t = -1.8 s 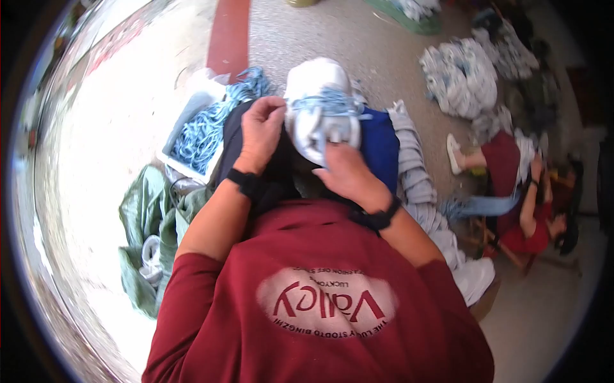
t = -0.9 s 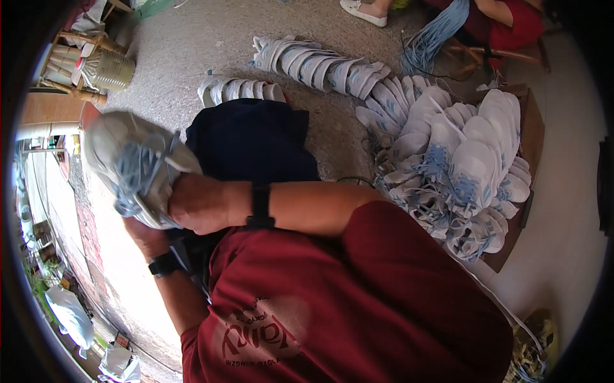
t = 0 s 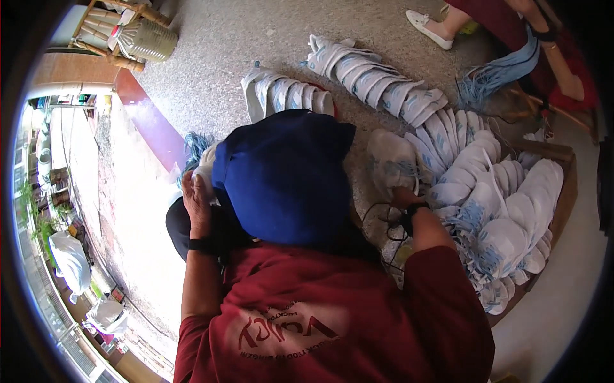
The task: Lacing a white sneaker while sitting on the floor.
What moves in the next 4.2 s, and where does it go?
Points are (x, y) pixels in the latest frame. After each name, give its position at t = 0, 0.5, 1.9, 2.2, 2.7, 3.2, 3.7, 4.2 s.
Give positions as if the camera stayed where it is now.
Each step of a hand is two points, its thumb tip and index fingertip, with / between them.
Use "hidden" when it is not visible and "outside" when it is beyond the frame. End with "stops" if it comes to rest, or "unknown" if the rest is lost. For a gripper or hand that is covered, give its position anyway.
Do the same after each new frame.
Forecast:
stack of white sneaker uppers with blue stripes: (299, 98) (299, 98) (424, 128) (423, 136) (395, 134) (399, 139) (274, 203) (284, 189)
left hand: (196, 175)/(195, 172) (203, 169)/(204, 171) (252, 179)/(242, 156) (274, 217)/(244, 185) (273, 202)/(265, 170) (273, 206)/(265, 173) (224, 202)/(225, 195) (240, 199)/(245, 189)
right hand: (393, 207)/(394, 198) (342, 106)/(351, 114) (441, 136)/(470, 129) (436, 144)/(466, 133) (410, 141)/(434, 118) (414, 150)/(447, 120) (310, 226)/(273, 226) (309, 231)/(281, 193)

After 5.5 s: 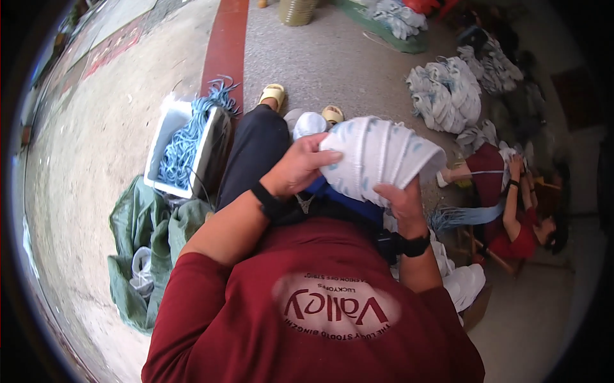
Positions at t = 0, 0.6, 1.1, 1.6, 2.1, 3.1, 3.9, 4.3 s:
stack of white sneaker uppers with blue stripes: (379, 159) (335, 70) (320, 116) (320, 121) (319, 127) stops
left hand: (341, 155)/(349, 139) (300, 103)/(322, 71) (322, 169)/(327, 161) (326, 146)/(321, 117) (202, 138)/(200, 133) (196, 131)/(197, 133) (200, 132)/(197, 129) (203, 137)/(200, 132)
right hand: (375, 189)/(392, 146) (355, 111)/(338, 88) (323, 128)/(340, 113) (331, 163)/(341, 127) (370, 146)/(371, 139) stops

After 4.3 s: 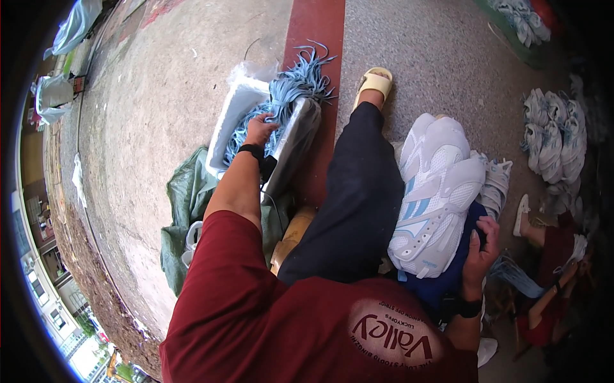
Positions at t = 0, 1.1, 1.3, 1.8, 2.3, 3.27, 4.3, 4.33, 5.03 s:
bunch of light blue shoelaces: (272, 123) (256, 128) (222, 132) (389, 336) (396, 304) (372, 271) (379, 293) stops
single light blue shoelace: hidden hidden hidden hidden hidden (346, 289) (371, 254) (380, 255) (435, 251)
left hand: (279, 125)/(275, 116) (254, 150)/(248, 148) (193, 159)/(206, 161) (394, 368)/(411, 357) (250, 279)/(246, 270) (233, 249)/(232, 250) (152, 173)/(151, 167) (175, 165)/(170, 155) (441, 272)/(437, 255)

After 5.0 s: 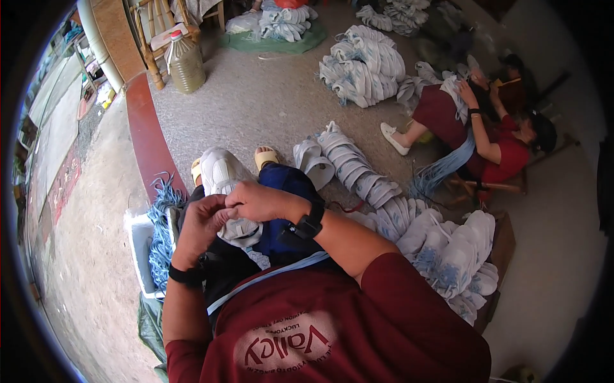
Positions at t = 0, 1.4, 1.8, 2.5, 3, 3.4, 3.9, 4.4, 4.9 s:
single light blue shoelace: (230, 208) (234, 189) (234, 186) (221, 192) (209, 194) (233, 191) (218, 215) (233, 186) (240, 181)
left hand: (235, 211)/(235, 209) (221, 189)/(218, 189) (229, 191)/(226, 189) (220, 195)/(218, 192) (172, 211)/(171, 207) (80, 279)/(84, 278) (91, 350)/(93, 351) (151, 294)/(152, 301) (239, 210)/(242, 201)
right hand: (232, 216)/(235, 213) (241, 185)/(242, 182) (241, 183)/(244, 182) (233, 185)/(234, 186) (243, 184)/(246, 183) (437, 139)/(438, 140) (482, 142)/(484, 144) (307, 174)/(312, 176) (247, 174)/(254, 174)

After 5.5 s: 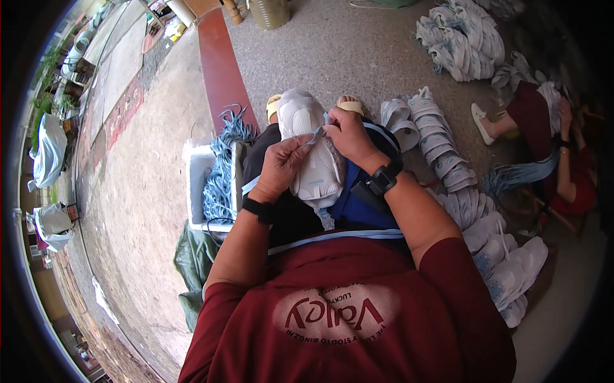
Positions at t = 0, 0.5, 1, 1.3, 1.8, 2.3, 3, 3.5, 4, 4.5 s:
single light blue shoelace: (318, 133) (307, 136) (309, 135) (312, 129) (315, 129) (323, 125) (301, 147) (297, 149) (295, 150) (291, 153)
left hand: (307, 147)/(314, 139) (301, 144)/(307, 138) (295, 150)/(294, 140) (317, 154)/(319, 147) (317, 149)/(314, 146) (323, 145)/(319, 143) (353, 195)/(350, 193) (325, 175)/(322, 170) (327, 174)/(322, 167) (319, 176)/(316, 172)
right hand: (326, 125)/(331, 124) (317, 128)/(318, 124) (321, 136)/(326, 132) (321, 143)/(321, 136) (330, 137)/(327, 136) (328, 132)/(323, 128) (337, 135)/(336, 129) (334, 163)/(312, 152) (332, 160)/(311, 151) (327, 167)/(320, 162)

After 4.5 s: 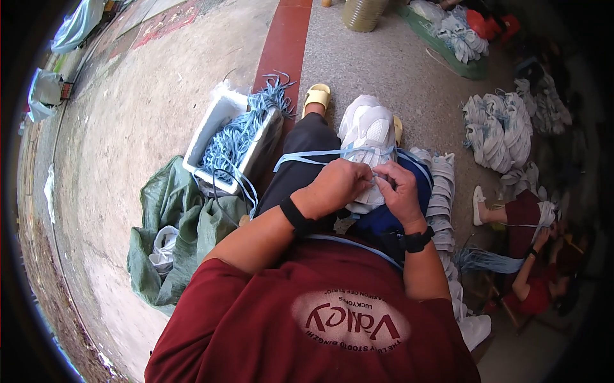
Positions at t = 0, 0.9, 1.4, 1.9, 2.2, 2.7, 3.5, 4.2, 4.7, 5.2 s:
stack of white sneaker uppers with blue stripes: (366, 149) (364, 155) (363, 152) (365, 152) (362, 154) (360, 153) (361, 154) (361, 154) (369, 159) (390, 194)
single light blue shoelace: (353, 151) (358, 152) (365, 134) (365, 135) (364, 134) (362, 139) (364, 140) (370, 153) (397, 161) (402, 184)
left hand: (367, 184)/(365, 179) (353, 151)/(351, 156) (361, 132)/(356, 137) (363, 134)/(357, 134) (363, 146)/(358, 141) (354, 144)/(358, 140) (354, 145)/(356, 140) (352, 145)/(350, 141) (371, 169)/(374, 167) (398, 201)/(397, 198)
right hand: (379, 180)/(376, 172) (366, 168)/(370, 156) (363, 162)/(374, 140) (365, 160)/(372, 141) (370, 150)/(370, 148) (361, 147)/(368, 143) (363, 151)/(366, 151) (398, 252)/(404, 246) (452, 183)/(448, 174) (410, 170)/(405, 163)

